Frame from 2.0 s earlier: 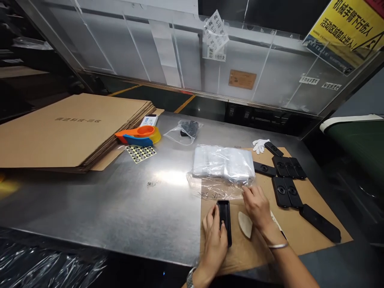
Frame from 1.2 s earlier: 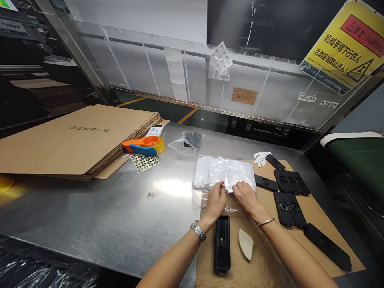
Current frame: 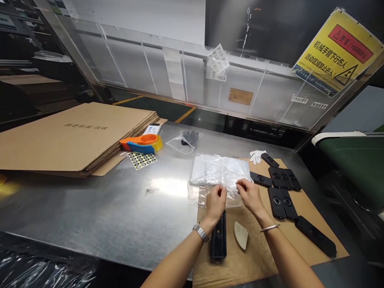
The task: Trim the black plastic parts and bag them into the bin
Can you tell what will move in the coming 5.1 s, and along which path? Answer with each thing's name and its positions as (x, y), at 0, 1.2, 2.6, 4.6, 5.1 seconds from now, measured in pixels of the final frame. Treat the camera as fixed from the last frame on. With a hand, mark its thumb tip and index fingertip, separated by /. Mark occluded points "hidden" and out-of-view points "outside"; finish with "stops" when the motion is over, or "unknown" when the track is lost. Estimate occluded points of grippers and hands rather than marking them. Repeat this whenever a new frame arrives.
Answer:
black plastic housing: (218, 235) (230, 269) (288, 281) hidden hidden
black plastic housing: hidden hidden hidden outside (222, 245)
small clear plastic bag: (231, 193) (215, 233) (279, 279) hidden hidden
left hand: (227, 188)/(227, 191) (212, 241)/(217, 240) outside unknown
right hand: (237, 186)/(234, 188) (241, 276)/outside outside/(267, 283) outside (237, 279)/(234, 243)

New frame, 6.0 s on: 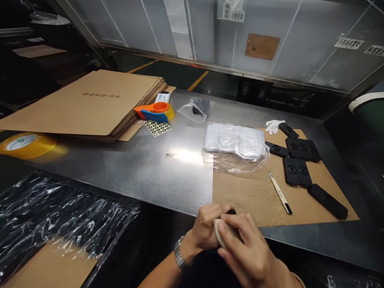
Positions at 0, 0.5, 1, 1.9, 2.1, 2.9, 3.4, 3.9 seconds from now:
black plastic housing: (228, 221) (223, 228) (214, 216) (221, 211) (216, 215) (223, 211) (230, 222) (232, 223)
beige wedge sponge: (220, 233) (233, 219) (231, 221) (217, 233) (220, 236) (253, 193) (255, 190) (255, 190)
left hand: (229, 225)/(231, 224) (232, 234)/(235, 229) (217, 209)/(217, 185) (207, 193)/(224, 190) (210, 190)/(226, 193) (231, 216)/(227, 193) (236, 235)/(235, 202) (230, 222)/(232, 202)
right hand: (232, 240)/(223, 214) (239, 233)/(230, 211) (233, 231)/(227, 213) (221, 244)/(209, 224) (223, 253)/(215, 233) (249, 197)/(247, 183) (240, 218)/(236, 209) (241, 217)/(243, 211)

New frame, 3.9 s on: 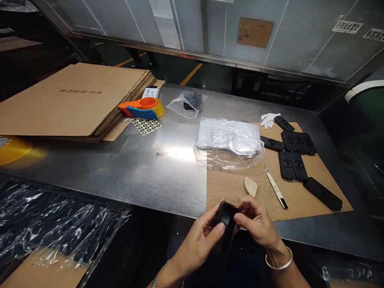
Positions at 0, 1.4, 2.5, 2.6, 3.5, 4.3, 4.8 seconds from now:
black plastic housing: (224, 225) (191, 198) (191, 199) (191, 200) (169, 209) (168, 212) (185, 202)
cream utility knife: (276, 189) (214, 247) (210, 246) (210, 246) (204, 245) (201, 244) (224, 223)
left hand: (222, 224)/(226, 202) (175, 186)/(202, 189) (172, 191)/(203, 191) (172, 193)/(203, 191) (145, 215)/(181, 198) (145, 224)/(180, 202) (172, 192)/(192, 191)
right hand: (234, 218)/(237, 211) (212, 237)/(208, 245) (207, 245)/(213, 262) (207, 244)/(211, 263) (213, 251)/(206, 228) (215, 252)/(206, 228) (232, 227)/(222, 208)

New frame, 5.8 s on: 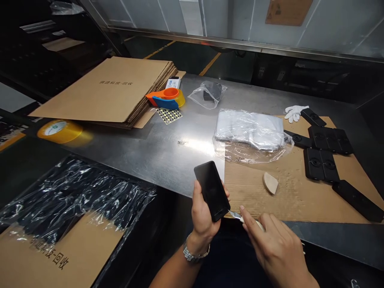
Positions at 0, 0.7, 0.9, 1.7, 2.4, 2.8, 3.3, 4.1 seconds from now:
black plastic housing: (212, 190) (217, 191) (220, 194) (243, 203) (246, 228) (245, 222) (237, 210) (236, 213)
cream utility knife: (248, 222) (246, 219) (240, 231) (245, 218) (269, 198) (270, 196) (254, 217) (268, 260)
left hand: (197, 179)/(221, 182) (206, 180)/(227, 185) (207, 187)/(223, 186) (238, 189)/(245, 202) (244, 203)/(260, 228) (240, 200)/(253, 213) (231, 190)/(246, 206) (220, 191)/(228, 184)
right hand: (250, 226)/(242, 208) (248, 220)/(251, 231) (237, 224)/(236, 244) (237, 221)/(248, 230) (258, 195)/(259, 205) (257, 199)/(254, 198) (241, 231)/(244, 199) (254, 237)/(260, 225)

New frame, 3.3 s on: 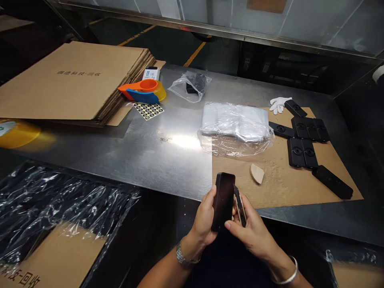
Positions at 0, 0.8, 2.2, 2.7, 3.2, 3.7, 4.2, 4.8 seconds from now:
black plastic housing: (223, 202) (220, 206) (216, 208) (217, 214) (215, 212) (216, 213) (223, 208) (222, 181)
cream utility knife: (240, 207) (248, 252) (231, 213) (238, 205) (228, 215) (231, 206) (277, 179) (288, 171)
left hand: (217, 184)/(232, 198) (204, 186)/(214, 178) (221, 207)/(212, 191) (221, 214)/(213, 195) (222, 217)/(214, 196) (222, 217)/(214, 197) (213, 196)/(210, 197) (220, 190)/(222, 192)
right hand: (227, 222)/(230, 191) (240, 226)/(245, 215) (238, 218)/(230, 200) (244, 209)/(237, 195) (237, 220)/(229, 201) (237, 210)/(230, 200) (275, 180)/(277, 174) (239, 170)/(234, 162)

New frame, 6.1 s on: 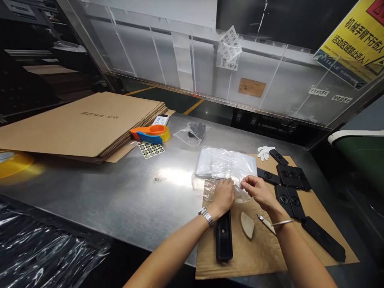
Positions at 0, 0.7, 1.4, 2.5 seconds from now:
black plastic housing: (224, 235) (224, 235) (232, 242) (210, 246)
small clear plastic bag: (238, 186) (222, 212) (199, 223) (213, 243)
left hand: (234, 188)/(238, 185) (217, 208)/(223, 203) (202, 226)/(204, 225) (202, 249)/(210, 244)
right hand: (242, 181)/(243, 188) (224, 212)/(226, 217) (239, 253)/(237, 262) (225, 239)/(228, 253)

